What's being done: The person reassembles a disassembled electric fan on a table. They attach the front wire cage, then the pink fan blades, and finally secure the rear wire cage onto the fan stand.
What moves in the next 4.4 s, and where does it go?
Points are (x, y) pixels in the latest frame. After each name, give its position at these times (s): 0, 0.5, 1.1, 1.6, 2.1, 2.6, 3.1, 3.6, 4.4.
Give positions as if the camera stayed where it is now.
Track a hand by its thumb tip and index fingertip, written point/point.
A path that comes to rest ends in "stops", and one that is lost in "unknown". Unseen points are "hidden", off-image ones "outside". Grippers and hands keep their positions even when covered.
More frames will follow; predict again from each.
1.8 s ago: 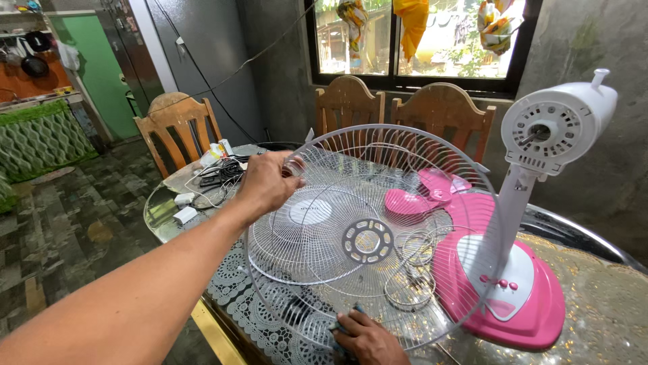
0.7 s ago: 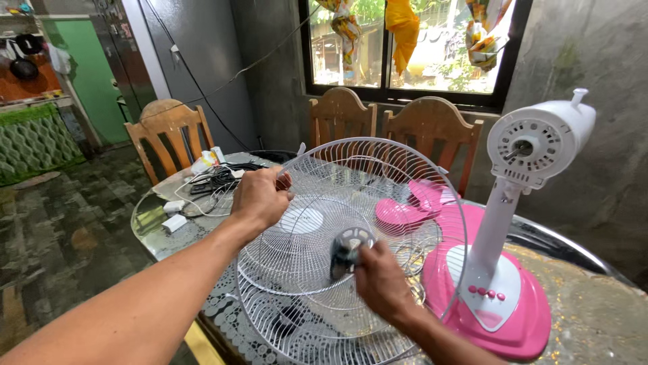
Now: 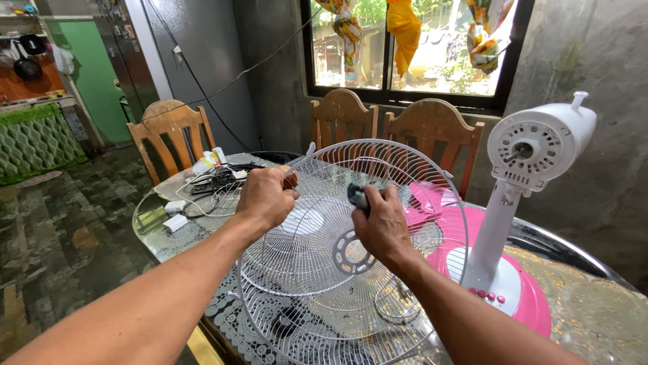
white wire fan cage with open hub ring: (353, 250) (354, 251) (351, 252) (351, 253) (350, 252) (349, 253) (342, 270) (345, 261) (349, 263)
blue cleaning rag: (359, 197) (365, 218) (354, 195) (353, 255) (358, 213) (375, 281) (366, 330) (372, 361) (372, 361)
left hand: (297, 193)/(294, 187) (295, 194)/(291, 184) (295, 194)/(292, 187) (291, 199)/(285, 188) (292, 197)/(286, 186) (281, 202)/(278, 192) (265, 234)/(261, 227) (269, 227)/(264, 218) (329, 271)/(314, 226)
right hand: (360, 212)/(366, 195) (364, 222)/(373, 216) (357, 207)/(363, 188) (355, 259)/(356, 244) (351, 225)/(361, 198) (374, 285)/(376, 262) (374, 289)/(376, 270) (431, 212)/(469, 183) (441, 216)/(429, 219)

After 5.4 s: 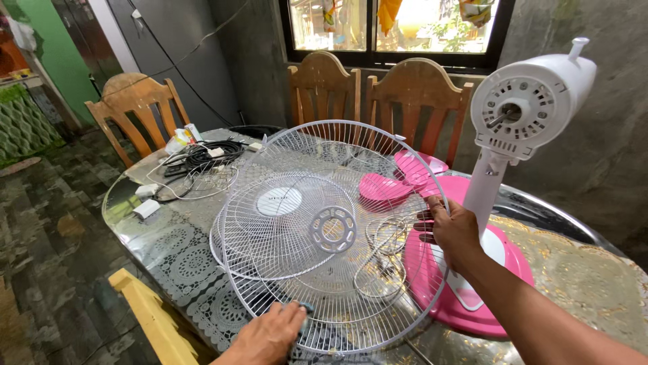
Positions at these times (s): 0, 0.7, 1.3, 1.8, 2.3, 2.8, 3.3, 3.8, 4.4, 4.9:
white wire fan cage with open hub ring: (333, 231) (338, 228) (340, 226) (342, 221) (343, 218) (343, 218) (343, 218) (341, 220) (339, 218) (340, 212)
blue cleaning rag: (297, 316) (274, 211) (340, 228) (338, 210) (359, 223) (344, 230) (331, 237) (316, 210) (297, 176) (263, 212)
left hand: (275, 328)/(297, 304) (272, 226)/(278, 210) (336, 244)/(339, 232) (336, 223)/(342, 209) (350, 243)/(364, 232) (335, 216)/(336, 220) (327, 265)/(335, 255) (313, 287)/(310, 280) (291, 190)/(303, 188) (257, 228)/(265, 222)
right hand: (430, 197)/(422, 204) (435, 195)/(428, 200) (434, 191)/(425, 204) (436, 188)/(431, 201) (438, 188)/(432, 198) (440, 187)/(433, 196) (438, 187)/(432, 198) (435, 186)/(429, 197) (434, 185)/(428, 197) (432, 175)/(427, 190)

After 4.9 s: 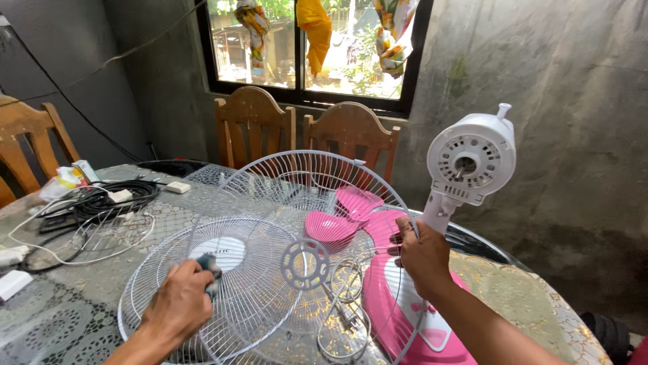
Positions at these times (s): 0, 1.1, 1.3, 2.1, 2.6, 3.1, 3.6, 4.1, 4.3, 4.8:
white wire fan cage with open hub ring: (305, 264) (303, 226) (306, 210) (359, 184) (390, 175) (418, 172) (427, 178) (453, 179) (456, 174) (475, 162)
blue cleaning rag: (209, 272) (202, 273) (198, 270) (190, 279) stops
left hand: (199, 293)/(209, 282) (212, 293)/(215, 284) (211, 292)/(210, 276) (266, 216)/(248, 215) (258, 182)/(255, 180) (277, 182)/(275, 181) (259, 180)/(277, 188) (268, 155)/(291, 160) (286, 163)/(314, 173) (322, 186)/(352, 204)
right hand: (399, 218)/(393, 232) (394, 168)/(390, 171) (401, 147)/(397, 151) (512, 147)/(495, 159) (588, 161)/(565, 169) outside/(617, 159) outside/(629, 163) outside/(641, 213) outside/(640, 226) outside/(627, 250)

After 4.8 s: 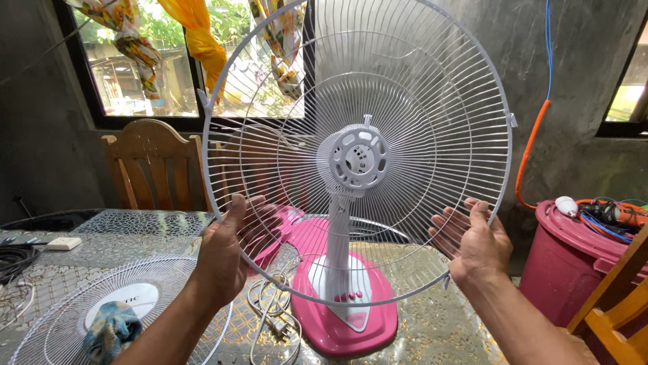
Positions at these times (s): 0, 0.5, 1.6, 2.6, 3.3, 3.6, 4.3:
white wire fan cage with open hub ring: (357, 156) (340, 186) (331, 271) (336, 281) (375, 316) (346, 339) (298, 354)
left hand: (234, 196)/(266, 208) (202, 196)/(222, 203) (299, 191)/(276, 156) (280, 145)/(281, 162) (311, 150)/(304, 154) (304, 176)/(317, 186) (290, 198)/(299, 212)
right hand: (483, 202)/(467, 202) (472, 202)/(459, 202) (400, 184)/(395, 180) (350, 214)/(366, 218) (349, 256)/(342, 183) (321, 189)/(318, 194) (284, 183)/(275, 177)

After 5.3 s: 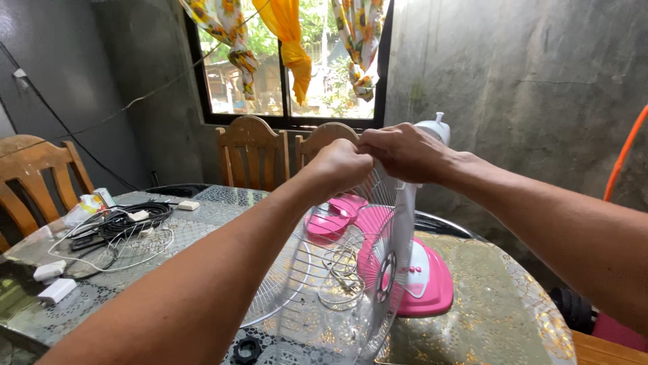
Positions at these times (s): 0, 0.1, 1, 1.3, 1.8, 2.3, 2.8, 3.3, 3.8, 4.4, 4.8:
left hand: (366, 162)/(360, 176) (363, 154)/(356, 170) (387, 141)/(348, 175) (388, 141)/(360, 170) (376, 122)/(364, 166) (369, 123)/(353, 173) (364, 127)/(344, 172) (362, 143)/(362, 166) (370, 147)/(364, 167) (365, 155)/(366, 167) (381, 148)/(372, 170)
right hand: (370, 153)/(361, 148) (366, 153)/(360, 148) (375, 146)/(384, 164) (379, 149)/(391, 160) (381, 141)/(390, 174) (365, 154)/(381, 168) (357, 150)/(377, 162) (367, 150)/(385, 155) (370, 150)/(383, 150) (374, 151)/(380, 146) (383, 152)/(389, 143)

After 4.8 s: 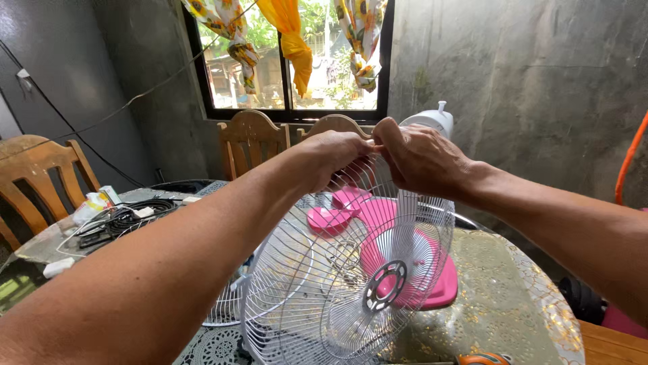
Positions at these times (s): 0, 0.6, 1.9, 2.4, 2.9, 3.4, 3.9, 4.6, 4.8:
white wire fan cage with open hub ring: (362, 276) (353, 268) (351, 266) (357, 269) (351, 271) (350, 266) (352, 267) (341, 246) (341, 243)
orange-handled screwdriver: (462, 360) (462, 360) (474, 327) (461, 157) (434, 153) (427, 157) (416, 172) (408, 166) (407, 163)
left hand: (378, 143)/(369, 166) (355, 141)/(358, 154) (344, 142)/(346, 154) (367, 155)/(359, 156) (348, 149)/(346, 158) (346, 140)/(342, 160) (350, 136)/(339, 168) (347, 137)/(347, 164) (348, 133)/(348, 165)
right hand: (380, 147)/(385, 137) (413, 280)/(413, 274) (445, 336)/(429, 326) (420, 162)/(420, 155) (396, 155)/(406, 149) (393, 155)/(408, 155) (387, 165)/(402, 174) (368, 151)/(375, 163) (366, 148)/(373, 158)

